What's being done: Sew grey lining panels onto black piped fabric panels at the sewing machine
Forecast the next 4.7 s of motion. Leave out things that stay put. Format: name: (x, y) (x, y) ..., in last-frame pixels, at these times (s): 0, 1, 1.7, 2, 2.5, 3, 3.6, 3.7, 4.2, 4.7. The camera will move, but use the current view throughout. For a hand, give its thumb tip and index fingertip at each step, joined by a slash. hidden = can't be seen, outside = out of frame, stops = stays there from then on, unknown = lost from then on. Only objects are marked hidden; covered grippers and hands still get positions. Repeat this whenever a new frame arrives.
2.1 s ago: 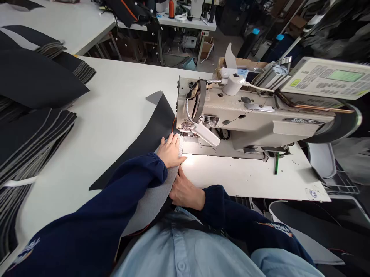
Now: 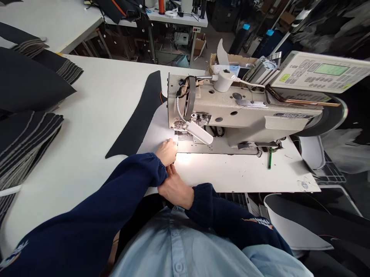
black panel with orange piping: (142, 119) (136, 112) (133, 111) (128, 113) (125, 116) (120, 120) (120, 121) (120, 122) (120, 119) (120, 117)
grey lining panel: (156, 137) (156, 125) (154, 117) (151, 115) (152, 116) (149, 118) (148, 117) (148, 118) (148, 115) (148, 112)
left hand: (171, 151)/(173, 149) (166, 149)/(171, 150) (170, 147)/(172, 146) (170, 148)/(173, 148) (163, 154)/(169, 150) (166, 155)/(172, 148) (167, 156)/(173, 148) (167, 156)/(174, 148) (171, 151)/(174, 148) (172, 147)/(173, 146)
right hand: (160, 180)/(158, 171) (161, 168)/(160, 165) (163, 164)/(164, 157) (167, 160)/(167, 155) (170, 157)/(169, 151) (178, 156)/(175, 153) (178, 155)/(176, 156) (178, 155)/(176, 157) (179, 154)/(178, 156) (178, 153)/(174, 149)

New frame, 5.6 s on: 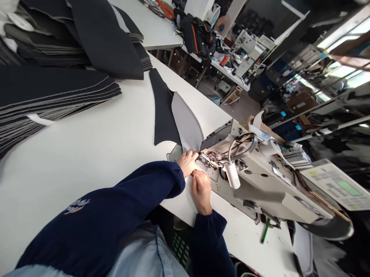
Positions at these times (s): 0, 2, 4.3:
black panel with orange piping: (164, 112) (158, 124) (151, 130)
grey lining panel: (187, 127) (182, 151) (174, 161)
left hand: (194, 161)/(194, 161) (175, 169)/(168, 177) unknown
right hand: (196, 178)/(190, 173) (185, 182)/(180, 173) (183, 181)/(176, 173)

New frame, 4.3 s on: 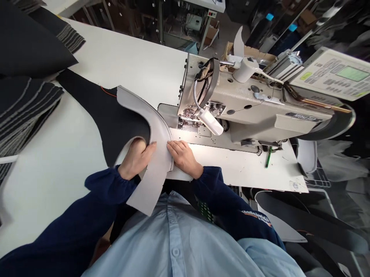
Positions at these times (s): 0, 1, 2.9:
black panel with orange piping: (113, 119) (146, 82) (137, 98)
grey lining panel: (157, 138) (171, 105) (162, 105)
right hand: (174, 152)/(165, 147) (182, 136)/(178, 132) (172, 147)/(170, 148)

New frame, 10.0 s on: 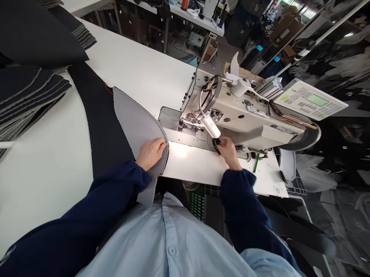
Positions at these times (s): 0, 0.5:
black scissors: (217, 143) (188, 164)
right hand: (215, 143)/(220, 139) (202, 155)/(175, 163)

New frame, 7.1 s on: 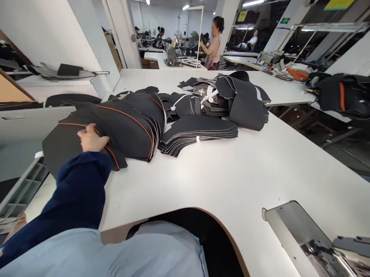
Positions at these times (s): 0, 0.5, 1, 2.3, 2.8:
black panel with orange piping: (81, 140) (192, 54) (259, 186) (245, 201) (260, 193)
grey lining panel: hidden hidden hidden (223, 160) (225, 223)
left hand: (110, 135)/(98, 125) (181, 137)/(193, 124) (223, 196)/(226, 196) (247, 151)/(245, 148) (285, 239)/(294, 232)

